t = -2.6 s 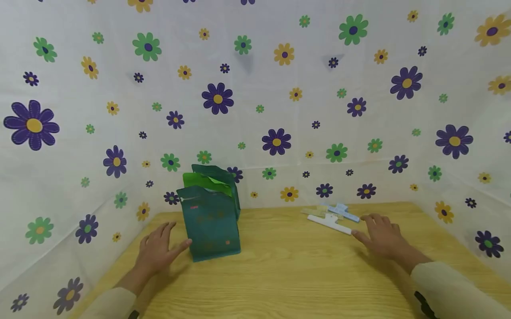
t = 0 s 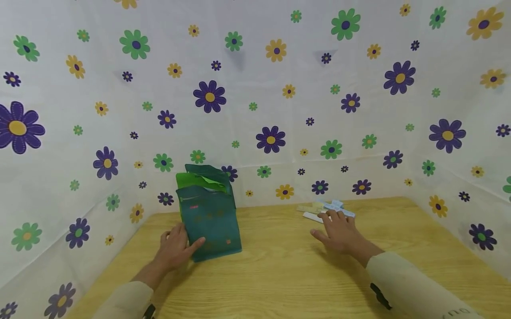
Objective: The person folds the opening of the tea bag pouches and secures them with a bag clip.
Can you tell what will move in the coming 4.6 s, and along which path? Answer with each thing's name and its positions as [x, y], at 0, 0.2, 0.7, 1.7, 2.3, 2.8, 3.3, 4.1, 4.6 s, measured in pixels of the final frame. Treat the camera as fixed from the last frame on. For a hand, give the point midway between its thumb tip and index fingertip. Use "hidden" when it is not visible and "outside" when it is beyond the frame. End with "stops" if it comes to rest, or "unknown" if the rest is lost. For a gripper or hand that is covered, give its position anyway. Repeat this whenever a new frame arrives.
dark teal tea pouch: [211, 223] [213, 223] [222, 222] [240, 221] [254, 220] [266, 220] [274, 220] stops
left hand: [192, 223] [195, 223] [202, 221] [220, 220] [231, 220] [244, 219] [251, 220] [246, 208] [247, 182]
right hand: [304, 218] [301, 218] [298, 218] [291, 219] [284, 221] [282, 220] [284, 219] [286, 209] [289, 192]

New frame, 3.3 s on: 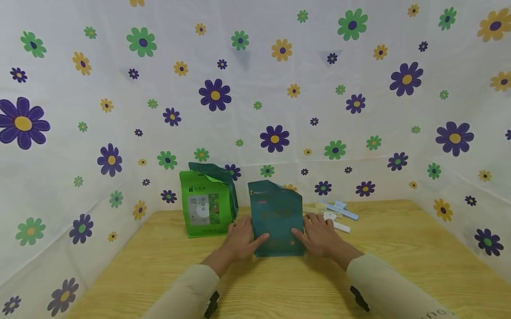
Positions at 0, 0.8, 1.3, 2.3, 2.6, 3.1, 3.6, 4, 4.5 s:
left hand: [253, 219] [249, 208] [251, 181] [272, 181] [271, 183] [267, 185] stops
right hand: [287, 220] [289, 209] [292, 193] [281, 189] [278, 191] [277, 195] [280, 198] [284, 201] [288, 202]

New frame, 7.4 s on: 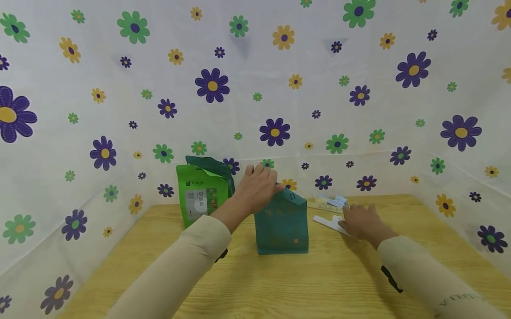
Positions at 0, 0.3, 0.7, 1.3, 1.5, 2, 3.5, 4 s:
white bag clip: [332, 224] [330, 223] [331, 224] [333, 225] [331, 217] [333, 201] [306, 195] [298, 193]
right hand: [330, 216] [327, 218] [325, 217] [323, 217] [323, 209] [321, 192] [298, 187] [291, 186]

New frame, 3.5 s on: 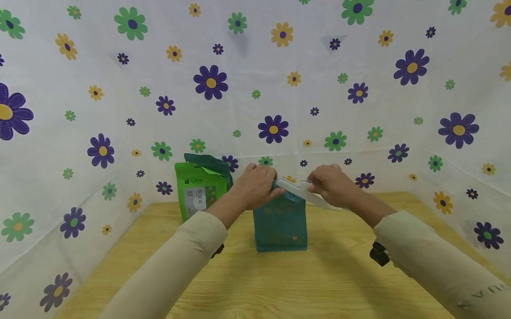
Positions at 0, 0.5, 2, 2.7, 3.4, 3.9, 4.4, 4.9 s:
dark teal tea pouch: [280, 214] [280, 214] [278, 214] [277, 214] [277, 214] [276, 211] [277, 204] [278, 198]
white bag clip: [304, 192] [296, 191] [290, 188] [291, 191] [291, 191] [290, 188] [291, 182] [292, 175]
left hand: [269, 185] [269, 183] [265, 178] [221, 190] [205, 208] [246, 226] [248, 222] [249, 217]
right hand: [297, 185] [289, 183] [285, 191] [290, 208] [284, 220] [283, 220] [285, 213] [288, 213]

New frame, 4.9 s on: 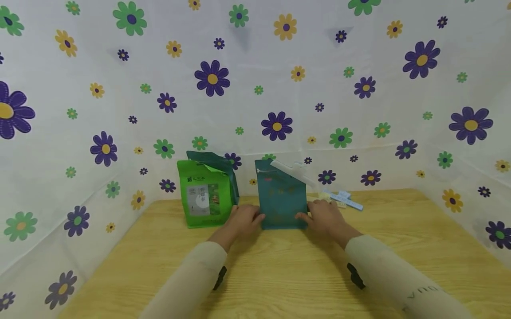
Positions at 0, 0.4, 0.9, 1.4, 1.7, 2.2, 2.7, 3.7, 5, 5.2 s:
dark teal tea pouch: [282, 196] [282, 190] [281, 184] [280, 179] stops
white bag clip: [295, 173] [295, 167] [293, 163] [291, 158] stops
bright green tea pouch: [205, 194] [205, 194] [205, 194] [205, 194] [205, 194] [205, 194] [205, 194] [206, 194] [217, 194] [222, 193]
left hand: [252, 215] [254, 210] [255, 202] [255, 198] [254, 199] [248, 205] [212, 211] [181, 207] [192, 206] [197, 207]
right hand: [291, 211] [295, 207] [297, 203] [293, 203] [292, 199] [277, 205] [245, 211] [226, 213] [240, 216] [245, 216]

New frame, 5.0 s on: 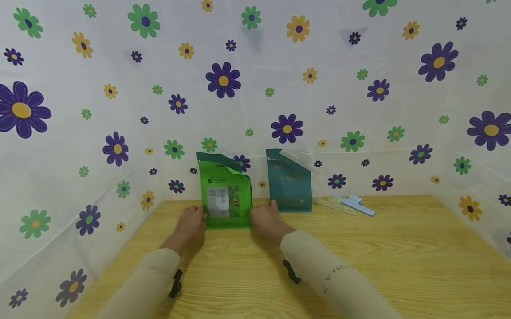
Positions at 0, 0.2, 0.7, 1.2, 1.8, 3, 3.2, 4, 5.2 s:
bright green tea pouch: [226, 196] [231, 195] [237, 195] [245, 195] [257, 197] [286, 196] [286, 198] [290, 208] [293, 230]
left hand: [201, 207] [205, 208] [212, 209] [219, 210] [229, 211] [255, 212] [256, 215] [257, 227] [257, 247]
right hand: [249, 218] [253, 218] [260, 217] [268, 218] [277, 216] [304, 215] [305, 217] [309, 228] [316, 253]

